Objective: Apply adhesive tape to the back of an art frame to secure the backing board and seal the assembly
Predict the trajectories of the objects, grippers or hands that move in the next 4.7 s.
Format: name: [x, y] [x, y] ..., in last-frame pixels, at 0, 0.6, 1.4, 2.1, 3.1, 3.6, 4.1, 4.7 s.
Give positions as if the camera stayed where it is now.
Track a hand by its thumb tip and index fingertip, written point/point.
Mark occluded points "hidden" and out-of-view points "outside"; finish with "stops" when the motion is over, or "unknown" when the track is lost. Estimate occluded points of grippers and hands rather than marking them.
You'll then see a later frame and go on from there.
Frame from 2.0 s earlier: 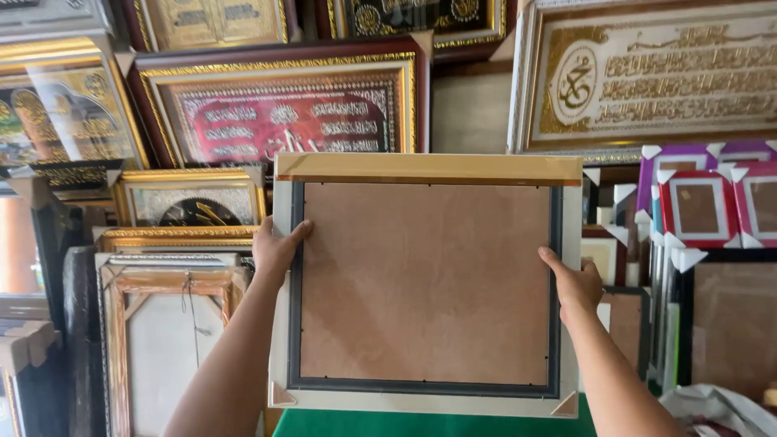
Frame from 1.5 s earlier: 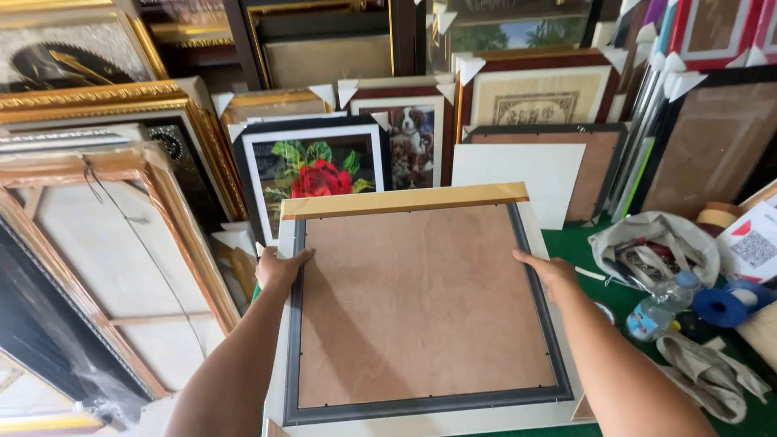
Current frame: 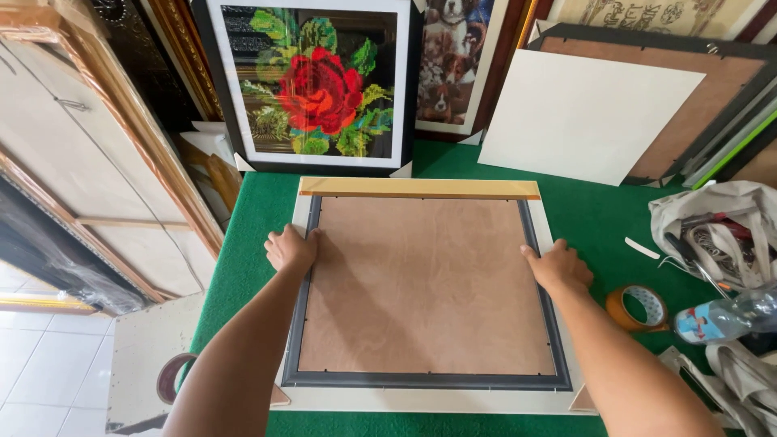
brown packing tape roll: [636, 308] [636, 308] [636, 308] [638, 296] [411, 344] [396, 355] [402, 351] [431, 356]
left hand: [317, 232]/[294, 234] [235, 361]/[217, 352] [396, 361]/[402, 344] [534, 368]/[533, 357] [425, 365]/[403, 347] [413, 392]/[388, 375] [411, 391]/[396, 369] [435, 395]/[419, 359]
right hand: [528, 244]/[558, 252] [464, 286]/[477, 272] [426, 346]/[427, 334] [629, 313]/[638, 288] [426, 331]/[442, 305] [393, 358]/[413, 337] [429, 331]/[424, 337] [462, 342]/[462, 340]

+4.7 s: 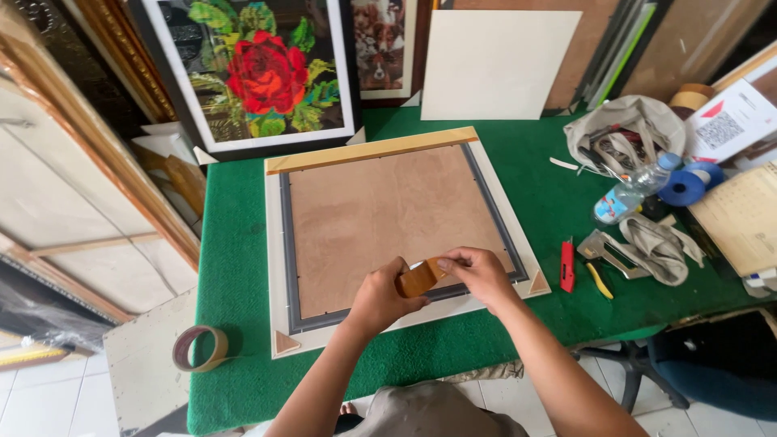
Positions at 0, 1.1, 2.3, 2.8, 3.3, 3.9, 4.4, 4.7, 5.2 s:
brown packing tape roll: [415, 279] [442, 293] [451, 295] [452, 296] [452, 293] [451, 295] [455, 294] [457, 290] [451, 294]
grey wiping cloth: [659, 248] [659, 248] [659, 248] [659, 248] [659, 248] [659, 248] [657, 242] [651, 257] [546, 327]
left hand: [425, 305]/[407, 283] [442, 316]/[433, 289] [448, 314]/[433, 296] [445, 312]/[434, 295] [443, 314]/[435, 293] [443, 308]/[433, 293] [444, 307]/[431, 293] [446, 303]/[434, 287] [441, 302]/[436, 287]
right hand: [438, 260]/[437, 260] [540, 274]/[541, 275] [542, 274]/[545, 275] [540, 273]/[544, 275] [543, 279]/[544, 273] [568, 283]/[562, 273] [674, 263]/[673, 264] [690, 241]/[690, 253] [552, 300]/[546, 279]

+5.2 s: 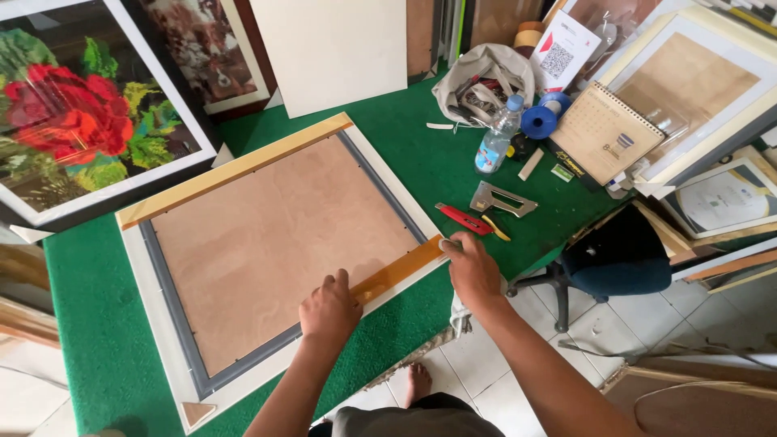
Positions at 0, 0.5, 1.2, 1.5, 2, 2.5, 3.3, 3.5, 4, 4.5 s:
brown packing tape roll: [347, 300] [352, 299] [367, 276] [388, 229] [341, 305] [350, 297] [340, 301] stops
grey wiping cloth: [459, 291] [431, 295] [453, 281] [452, 285] [451, 286] [448, 285] [447, 282] [430, 279] [421, 286] [433, 277]
left hand: [352, 305]/[344, 292] [358, 307]/[345, 291] [384, 288]/[366, 266] [411, 234]/[384, 213] [353, 310]/[338, 296] [360, 308]/[346, 295] [356, 303]/[353, 293] stops
right hand: [456, 265]/[445, 246] [390, 297]/[376, 288] [460, 267]/[442, 248] [459, 267]/[443, 248] [457, 270]/[444, 247] [456, 270]/[444, 247] [457, 267]/[442, 245] [414, 280]/[398, 269] [402, 287]/[389, 280] [416, 274]/[402, 265]

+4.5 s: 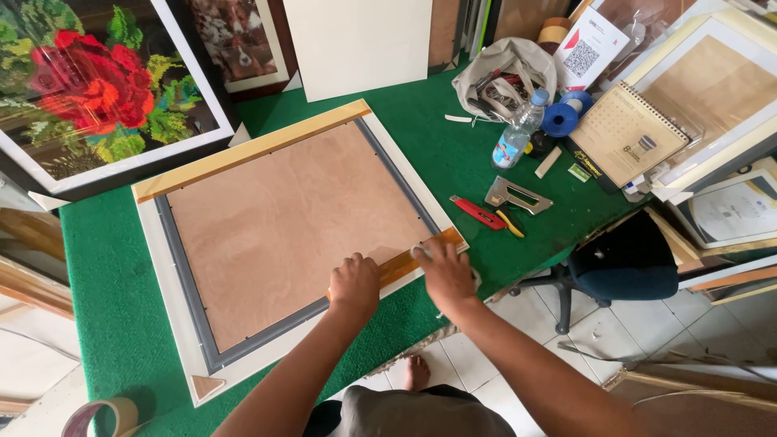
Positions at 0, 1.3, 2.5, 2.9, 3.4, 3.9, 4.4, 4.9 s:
brown packing tape roll: [351, 285] [355, 283] [158, 395] [156, 398] [185, 382] [194, 378] [202, 374] [210, 369]
grey wiping cloth: [447, 267] [453, 261] [401, 277] [397, 275] [401, 270] [400, 271] [400, 271] [251, 378]
left hand: [366, 287]/[364, 277] [365, 285]/[364, 278] [148, 423]/[150, 382] [163, 413]/[153, 382] [202, 386]/[184, 368] [201, 383]/[189, 363] [205, 375]/[197, 360] [210, 375]/[203, 358]
right hand: [429, 263]/[415, 254] [464, 250]/[451, 230] [409, 289]/[398, 269] [406, 291]/[396, 268] [409, 294]/[402, 264] [404, 299]/[402, 264] [405, 297]/[401, 263] [228, 384]/[208, 368]

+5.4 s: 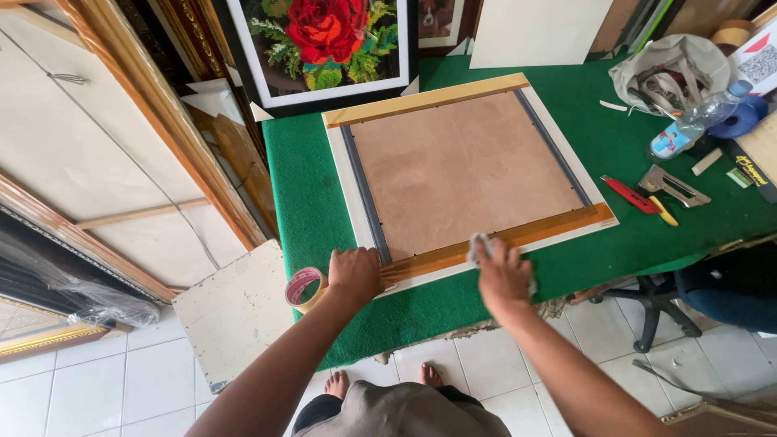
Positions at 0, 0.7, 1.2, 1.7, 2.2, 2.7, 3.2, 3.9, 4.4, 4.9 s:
brown packing tape roll: [371, 278] [349, 284] [349, 284] [349, 283] [335, 283] [340, 280] [339, 281] [333, 287] stops
grey wiping cloth: [488, 255] [423, 275] [422, 274] [425, 268] [401, 281] [387, 282] [410, 287] [477, 264] [536, 251] [557, 230]
beige tape roll with red core: [306, 289] [301, 304] [293, 233] [311, 230] stops
left hand: [380, 280]/[370, 266] [303, 329]/[307, 282] [311, 241]/[274, 217] [349, 286]/[337, 291] [346, 284]/[326, 290] [347, 281]/[332, 283] [346, 281]/[331, 286] [379, 277]/[385, 251] [448, 306]/[432, 270] [461, 288]/[433, 262]
right hand: [489, 264]/[476, 243] [425, 285]/[407, 272] [425, 285]/[406, 273] [422, 283]/[407, 266] [397, 292]/[381, 281] [376, 288]/[362, 280] [411, 297]/[395, 279] [465, 283]/[457, 264] [554, 261]/[548, 241] [577, 247]/[579, 216]

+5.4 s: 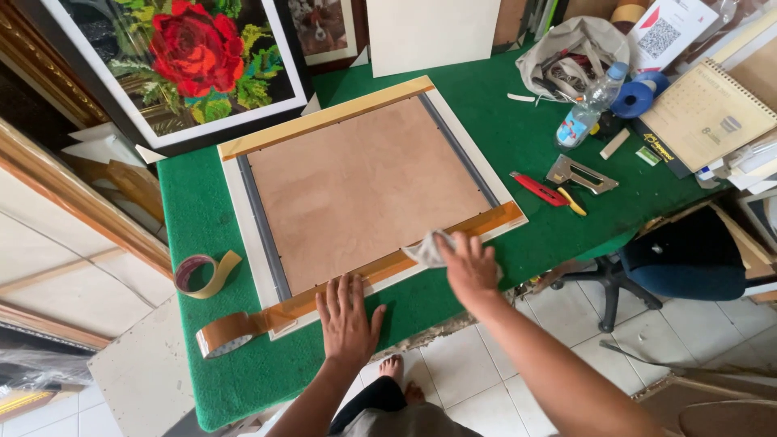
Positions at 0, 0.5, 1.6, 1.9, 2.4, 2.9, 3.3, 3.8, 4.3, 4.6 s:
brown packing tape roll: [225, 335] [225, 335] [225, 335] [225, 335] [225, 335] [225, 335] [225, 335] [239, 327] stops
grey wiping cloth: [433, 250] [429, 259] [502, 222] [512, 222] [583, 157] stops
red utility knife: [538, 189] [538, 189] [538, 189] [538, 189] [519, 178] [444, 229] [318, 279] [275, 323] [259, 326] [254, 328]
left hand: [384, 306]/[356, 276] [416, 284]/[393, 252] [535, 259]/[517, 218] [535, 260]/[512, 213] [524, 238]/[499, 203] [448, 269]/[415, 247] [279, 315]/[242, 287] [230, 321]/[229, 315] stops
right hand: [450, 269]/[435, 234] [453, 266]/[429, 238] [538, 220]/[520, 209] [549, 216]/[532, 219] [530, 192]/[535, 180] [436, 231]/[438, 229] [312, 292]/[314, 290] [257, 349]/[273, 347] [243, 350]/[266, 342] [236, 352]/[259, 346]

